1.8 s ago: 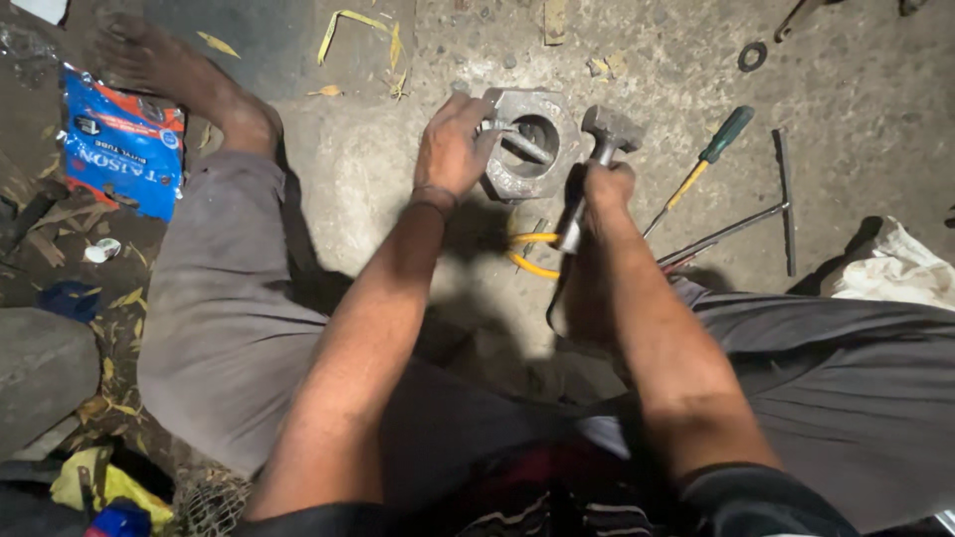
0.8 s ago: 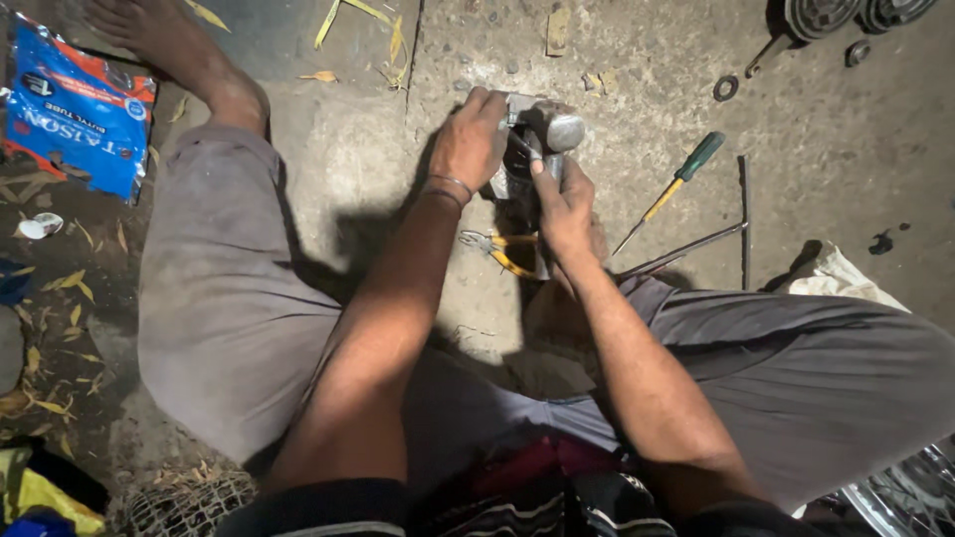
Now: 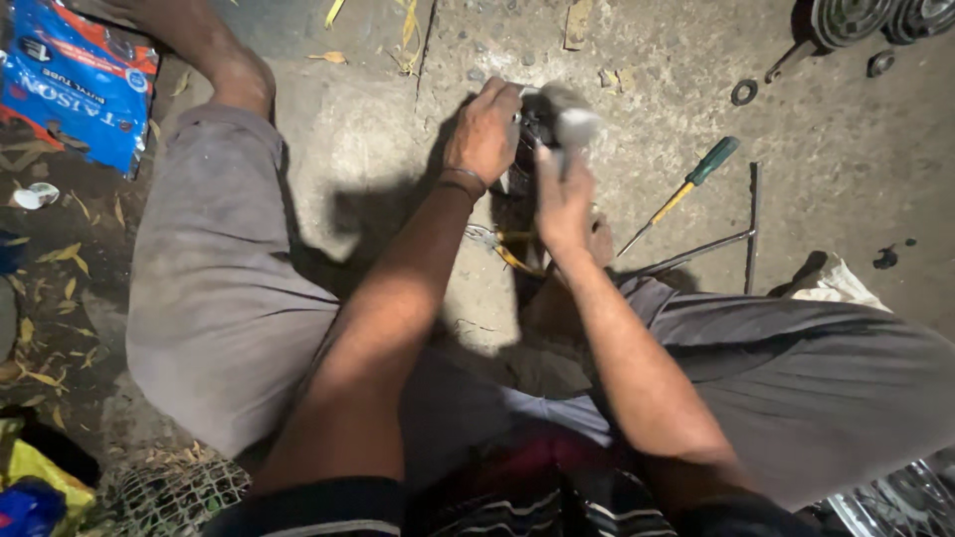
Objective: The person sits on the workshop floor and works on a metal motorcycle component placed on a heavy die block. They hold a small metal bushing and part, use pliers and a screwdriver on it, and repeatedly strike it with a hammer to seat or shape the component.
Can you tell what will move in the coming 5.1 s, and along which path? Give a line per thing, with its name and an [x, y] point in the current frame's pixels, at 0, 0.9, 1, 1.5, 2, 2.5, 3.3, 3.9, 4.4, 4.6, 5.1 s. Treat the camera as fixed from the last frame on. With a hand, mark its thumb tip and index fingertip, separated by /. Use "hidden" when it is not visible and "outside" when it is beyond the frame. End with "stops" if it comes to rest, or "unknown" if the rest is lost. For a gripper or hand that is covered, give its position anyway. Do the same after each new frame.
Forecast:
steel hammer: [569, 131] [627, 136] [549, 134] [552, 138] [555, 138] [560, 133] [549, 149] [554, 136] stops
right hand: [544, 151]/[547, 161] [581, 140]/[594, 134] [539, 144]/[551, 152] [543, 148]/[548, 160] [535, 155]/[543, 161] [537, 150]/[543, 158] [538, 139]/[529, 174] [539, 134]/[539, 157] stops

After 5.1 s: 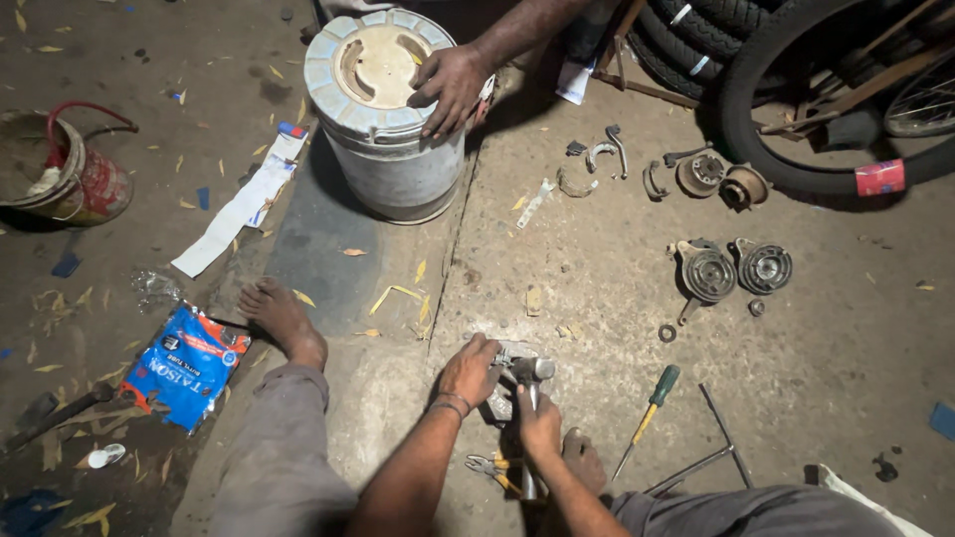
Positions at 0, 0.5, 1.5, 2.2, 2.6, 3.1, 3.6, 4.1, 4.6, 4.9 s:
steel hammer: [531, 379] [531, 381] [530, 366] [538, 373] [538, 373] [541, 371] [532, 371] [575, 352] [609, 354] [549, 352]
left hand: [499, 368]/[499, 350] [496, 367]/[498, 349] [499, 357]/[507, 332] [496, 358]/[499, 345] [494, 356]/[499, 350] [500, 360]/[504, 341] [495, 363]/[499, 351] stops
right hand: [520, 380]/[525, 398] [522, 382]/[528, 398] [519, 365]/[527, 374] [525, 377]/[528, 396] [525, 380]/[530, 400] [532, 388]/[539, 378] [521, 390]/[530, 389] [545, 375]/[549, 379] [563, 370]/[565, 377] [538, 374]/[543, 380]

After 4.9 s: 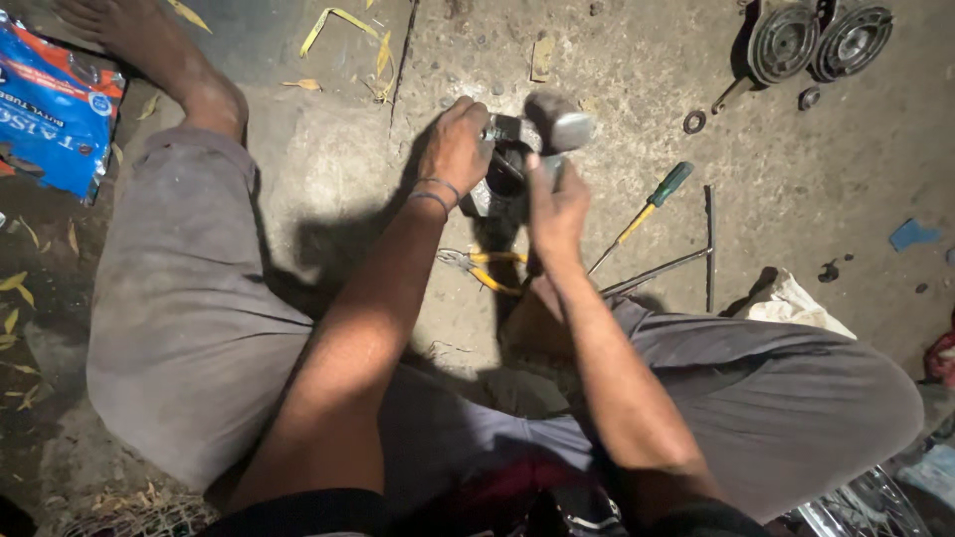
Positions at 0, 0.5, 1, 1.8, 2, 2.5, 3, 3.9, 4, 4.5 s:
steel hammer: [557, 134] [555, 139] [559, 140] [512, 142] [515, 137] [519, 140] [518, 139] [519, 143] [519, 144] [512, 153]
small metal part with cylindrical bushing: [498, 151] [496, 147] [495, 144] [486, 128] [487, 128] [486, 127] [488, 126] [486, 128] stops
right hand: [538, 163]/[541, 170] [533, 166]/[541, 173] [536, 168]/[544, 167] [499, 167]/[507, 175] [500, 165]/[506, 170] [500, 163]/[505, 170] [499, 162]/[501, 166] [500, 165]/[505, 163] [498, 165]/[502, 166] [500, 162]/[507, 178]

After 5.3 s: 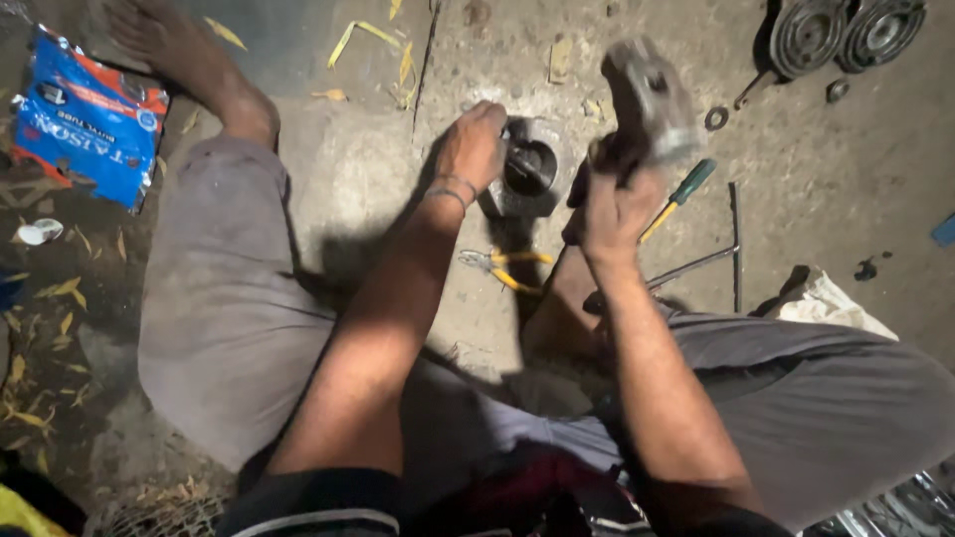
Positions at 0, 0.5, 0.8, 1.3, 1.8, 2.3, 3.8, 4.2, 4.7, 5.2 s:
steel hammer: [648, 116] [596, 124] [544, 152] [567, 145] [539, 149] [535, 154] [575, 147] [615, 121] [613, 116] [543, 149]
small metal part with cylindrical bushing: [516, 154] [518, 149] [511, 142] [512, 144] [507, 134] [506, 130] [515, 147] [517, 153] [515, 147] [504, 132]
right hand: [591, 155]/[584, 178] [567, 162]/[575, 172] [527, 178]/[541, 171] [547, 174]/[556, 170] [525, 173]/[533, 180] [522, 174]/[532, 180] [548, 171]/[555, 166] [578, 162]/[578, 158] [576, 157]/[580, 158] [527, 159]/[536, 178]

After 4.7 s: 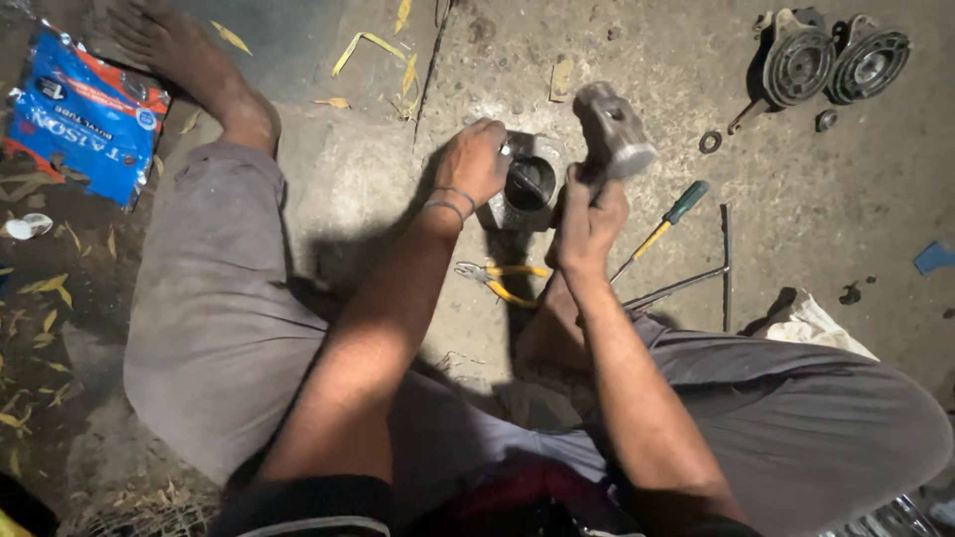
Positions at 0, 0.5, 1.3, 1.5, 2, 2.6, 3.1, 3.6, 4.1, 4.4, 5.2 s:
steel hammer: [610, 140] [541, 168] [551, 170] [552, 172] [554, 172] [552, 175] [553, 176] [560, 184] [562, 185] [560, 187] [567, 178]
left hand: [504, 154]/[501, 141] [502, 148]/[505, 130] [513, 141]/[507, 124] [507, 145]/[502, 123] [503, 139]/[499, 118] [502, 148]/[505, 125] [504, 148]/[503, 128] [505, 161]/[501, 136] [505, 161]/[496, 141] [509, 167]/[508, 148] [515, 152]/[525, 128]
right hand: [573, 178]/[576, 178] [524, 177]/[533, 195] [524, 181]/[527, 198] [523, 181]/[524, 198] [526, 182]/[529, 199] [526, 183]/[524, 201] [525, 187]/[524, 202] [531, 198]/[531, 219] [531, 199]/[532, 218] [529, 195]/[530, 215] [539, 193]/[533, 194]

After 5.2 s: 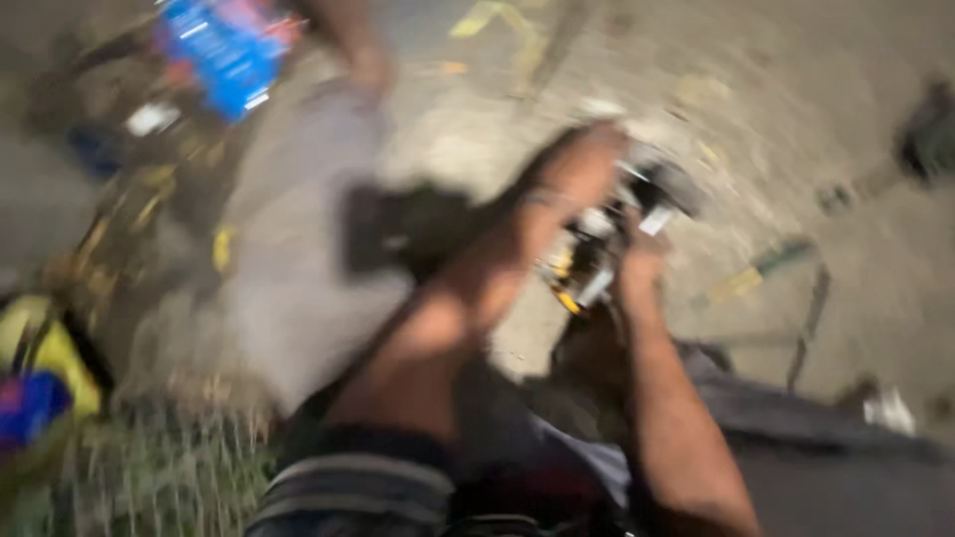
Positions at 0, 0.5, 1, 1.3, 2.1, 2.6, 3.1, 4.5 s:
steel hammer: [661, 201] [701, 176] [673, 192] [696, 186] [651, 179] [636, 172] stops
small metal part with cylindrical bushing: [622, 182] [623, 178] [623, 173] [625, 172] [622, 155] [615, 151] stops
left hand: [617, 162]/[633, 140] [658, 112]/[663, 108] [622, 144]/[644, 134] [619, 157]/[624, 137] [618, 153]/[628, 134] [603, 156]/[626, 135] [617, 150]/[618, 131] [616, 151]/[616, 132]
right hand: [628, 209]/[619, 209] [638, 192]/[629, 185] [642, 220]/[642, 208] [653, 203]/[659, 216] [622, 195]/[638, 190] [610, 195]/[624, 195] stops

